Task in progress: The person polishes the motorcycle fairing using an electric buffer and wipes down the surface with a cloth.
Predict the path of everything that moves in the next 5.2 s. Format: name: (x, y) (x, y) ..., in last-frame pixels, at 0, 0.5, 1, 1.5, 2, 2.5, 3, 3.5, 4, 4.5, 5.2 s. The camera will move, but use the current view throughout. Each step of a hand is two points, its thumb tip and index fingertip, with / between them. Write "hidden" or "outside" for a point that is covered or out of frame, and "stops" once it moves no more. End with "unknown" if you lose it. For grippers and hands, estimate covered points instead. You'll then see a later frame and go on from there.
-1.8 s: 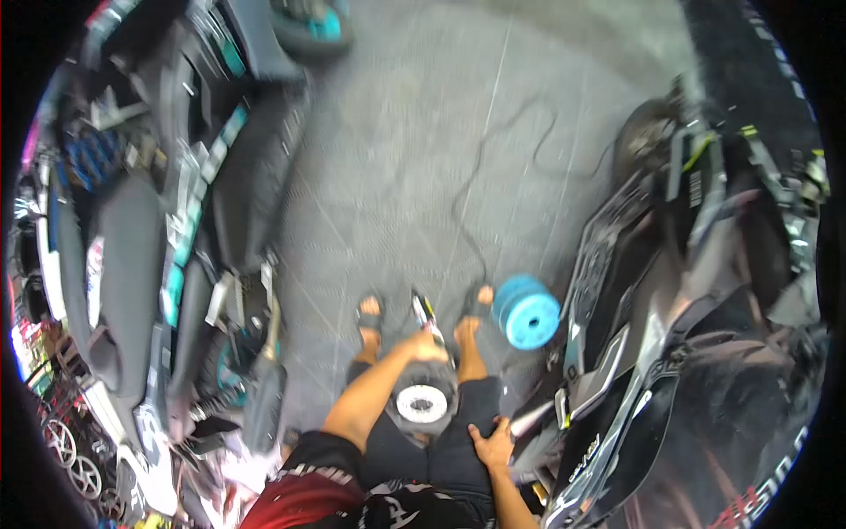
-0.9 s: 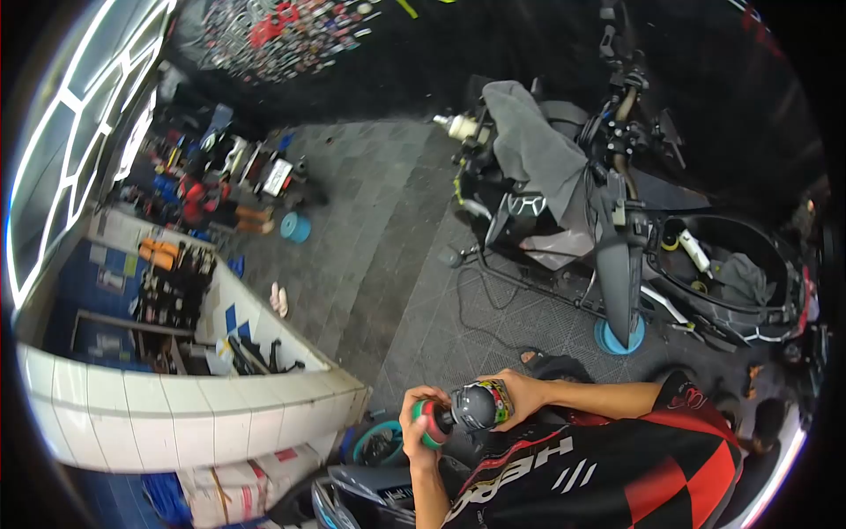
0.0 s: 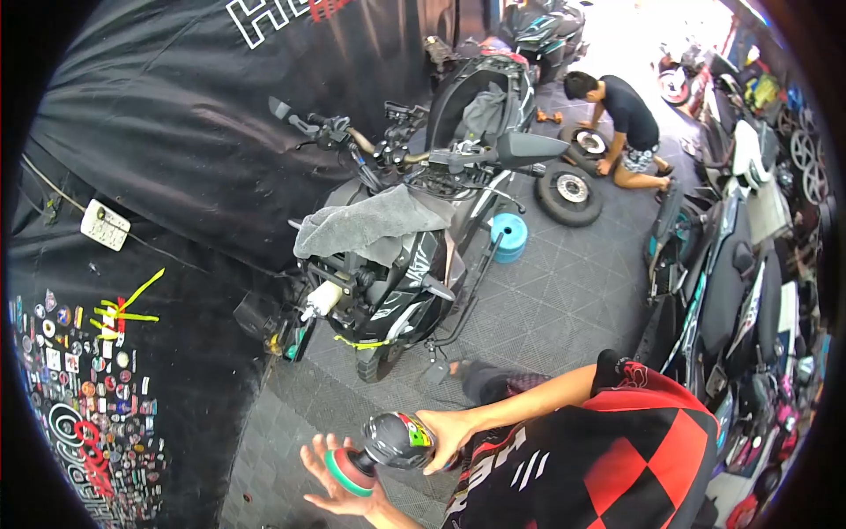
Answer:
sticker-covered electric buffer with green and red pad: (394, 443) (334, 432) (346, 421) (385, 501) outside outside outside (224, 512) (208, 459) (217, 384) (209, 296)
left hand: (312, 491)/(320, 443) (339, 448)/(348, 426) (328, 455)/(333, 429) (283, 525)/(331, 522) outside/(359, 518) outside outside (253, 527)/(241, 509) (227, 485)/(219, 463) (217, 410)/(219, 371) (196, 310)/(212, 293)
right hand: (432, 473)/(394, 449) (357, 458)/(335, 421) (337, 439)/(338, 419) (373, 507)/(386, 493) outside outside unknown

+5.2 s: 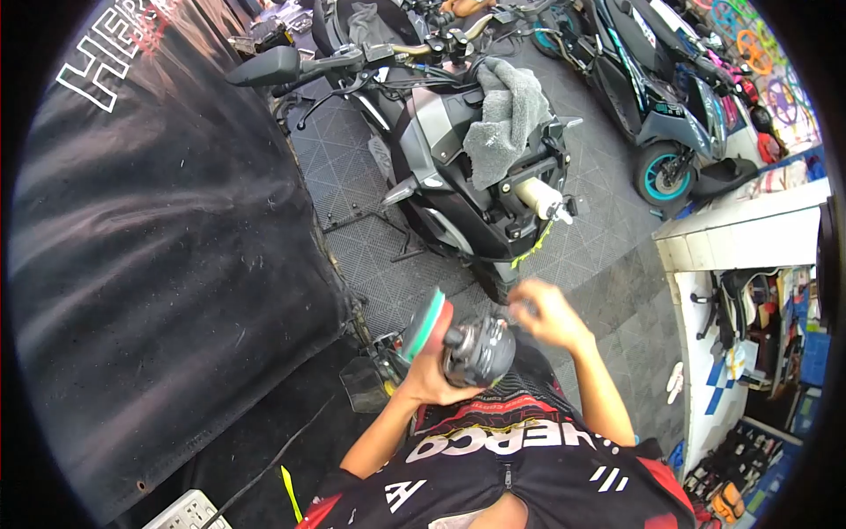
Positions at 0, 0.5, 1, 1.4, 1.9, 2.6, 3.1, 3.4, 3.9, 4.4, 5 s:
sticker-covered electric buffer with green and red pad: (476, 350) (588, 345) (509, 285) (462, 234) (450, 222) (445, 223) (446, 215) (446, 218) (459, 244) (439, 236) (442, 227)
left hand: (484, 389)/(477, 339) (583, 392)/(578, 351) (528, 336)/(537, 299) (459, 270)/(480, 255) (439, 248)/(454, 242) (432, 245)/(446, 243) (423, 251)/(440, 252) (426, 245)/(449, 244) (433, 257)/(451, 263) (425, 268)/(449, 251) (433, 253)/(452, 239)
right hand: (517, 308)/(517, 288) (551, 380)/(558, 338) (504, 344)/(510, 323) (443, 283)/(457, 271) (417, 269)/(432, 264) (412, 261)/(425, 270) (407, 259)/(420, 257) (408, 262)/(421, 262) (407, 279)/(431, 270) (405, 272)/(434, 265) (410, 264)/(440, 254)

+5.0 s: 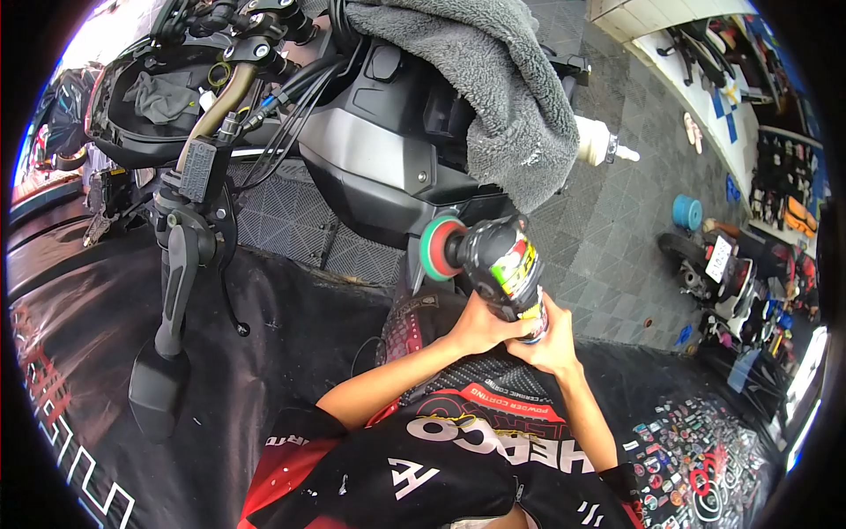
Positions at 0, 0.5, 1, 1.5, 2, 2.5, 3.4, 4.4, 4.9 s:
left hand: (536, 324)/(530, 278) (535, 322)/(529, 275) (539, 316)/(534, 279) (542, 310)/(537, 291) (541, 323)/(537, 268) (528, 320)/(531, 257) (513, 322)/(524, 267) (528, 332)/(528, 279) (533, 313)/(533, 288)
right hand: (511, 338)/(521, 291) (511, 339)/(522, 289) (508, 334)/(518, 292) (510, 333)/(517, 298) (516, 331)/(532, 293) (502, 323)/(530, 284) (489, 310)/(517, 282) (506, 336)/(517, 295) (509, 334)/(516, 294)

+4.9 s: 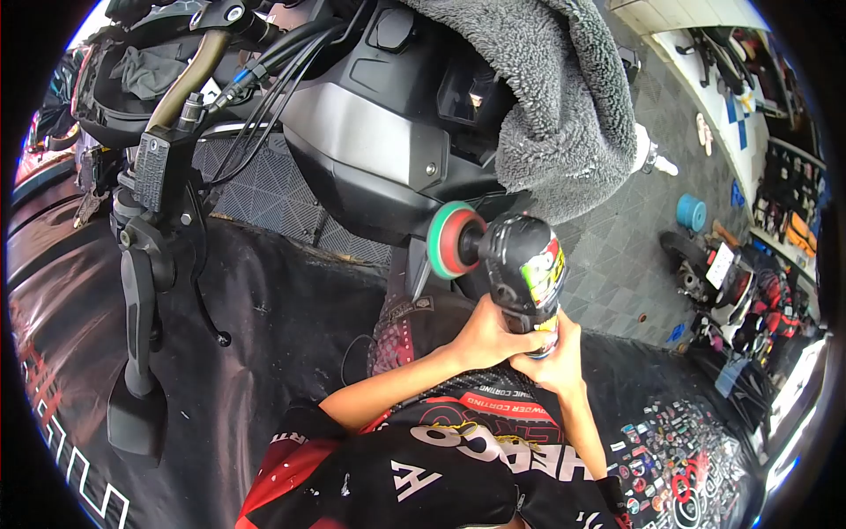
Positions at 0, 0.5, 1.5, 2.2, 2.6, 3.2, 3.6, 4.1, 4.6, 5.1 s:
sticker-covered electric buffer with green and red pad: (521, 267) (533, 268) (499, 293) (510, 314) (514, 314) (497, 291) (537, 282) (516, 278) (514, 280) (518, 273)
left hand: (546, 336)/(547, 306) (554, 336)/(556, 300) (523, 348)/(522, 320) (523, 348)/(533, 321) (520, 358)/(532, 320) (537, 354)/(542, 305) (542, 361)/(556, 304) (520, 354)/(538, 294) (519, 354)/(535, 296) (530, 346)/(536, 267)
right hand: (515, 351)/(526, 307) (520, 348)/(532, 307) (499, 348)/(509, 309) (510, 341)/(526, 298) (510, 340)/(527, 307) (513, 351)/(535, 312) (508, 375)/(530, 316) (490, 362)/(509, 314) (488, 366)/(506, 319) (494, 366)/(510, 309)

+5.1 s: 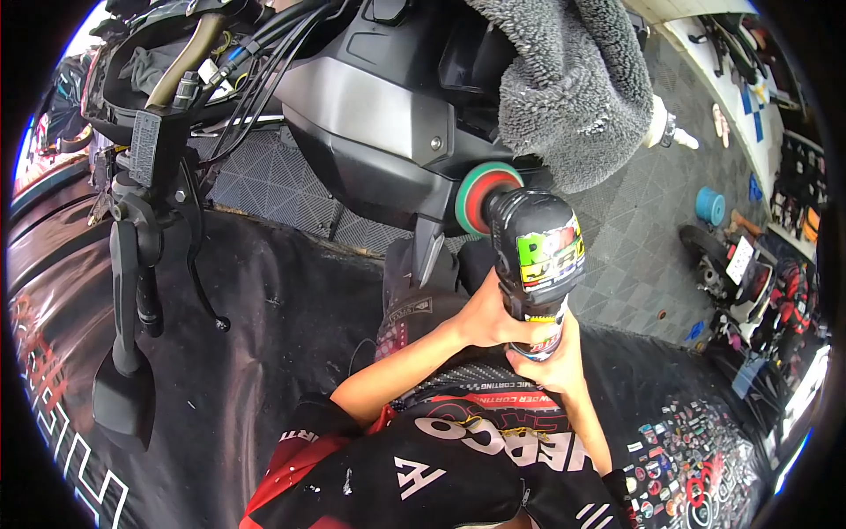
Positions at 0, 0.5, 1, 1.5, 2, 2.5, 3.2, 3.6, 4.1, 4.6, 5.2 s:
sticker-covered electric buffer with green and red pad: (534, 255) (533, 253) (525, 258) (542, 250) (563, 277) (621, 328) (630, 338) (652, 318) (589, 498) (371, 478) (358, 421)
white squeeze bottle of polish: (660, 124) (660, 124) (660, 124) (660, 124) (660, 124) (660, 124) (660, 124) (660, 124) (660, 124) (656, 143) (637, 374)
left hand: (547, 334)/(554, 248) (564, 335)/(559, 282) (564, 322)/(556, 280) (570, 313)/(564, 284) (565, 338)/(572, 311) (547, 379)/(544, 315) (536, 250)/(533, 185) (558, 364)/(532, 338) outside/(662, 498) (361, 490)/(358, 457) (330, 442)/(331, 401)
right hand: (509, 357)/(526, 295) (527, 369)/(523, 312) (525, 370)/(521, 314) (532, 359)/(527, 314) (547, 369)/(544, 326) (591, 400)/(589, 367) (624, 357)/(607, 345) (646, 360)/(632, 346) (590, 507)/(583, 457) (685, 203)/(706, 151) (609, 425)/(620, 355)

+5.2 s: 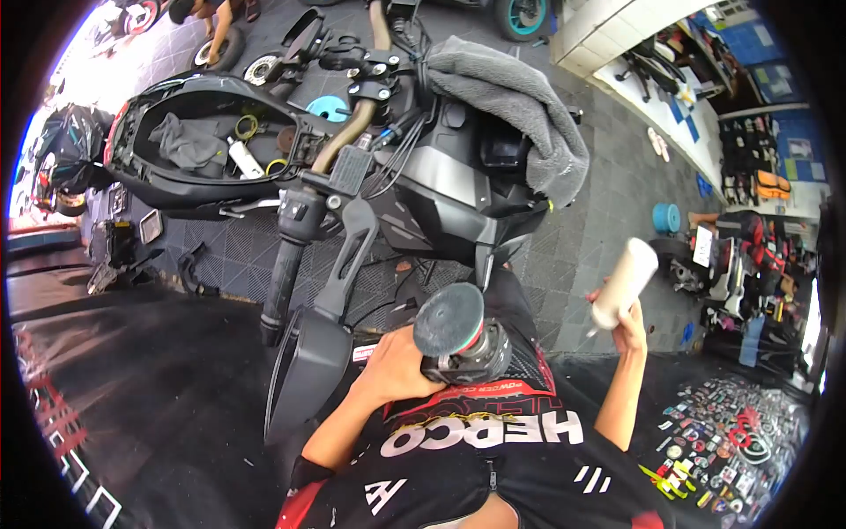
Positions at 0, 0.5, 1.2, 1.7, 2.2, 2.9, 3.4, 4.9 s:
sticker-covered electric buffer with green and red pad: (469, 346) (455, 339) (438, 336) (454, 330) (482, 327) (596, 268) (537, 254) (537, 250)
white squeeze bottle of polish: (623, 284) (537, 213) (542, 207) (511, 186) (624, 209) (597, 164) stops
left hand: (446, 379)/(448, 335) (438, 378)/(433, 329) (426, 374)/(415, 332) (441, 368)/(432, 324) (477, 364)/(464, 329) (616, 311)/(596, 272) (562, 288)/(566, 271) (562, 283)/(563, 278)
right hand: (619, 306)/(607, 278) (520, 226)/(538, 186) (525, 208)/(539, 185) (492, 194)/(508, 168) (646, 196)/(617, 192) (631, 268)/(625, 232) (555, 326)/(560, 299) (538, 341)/(553, 311)

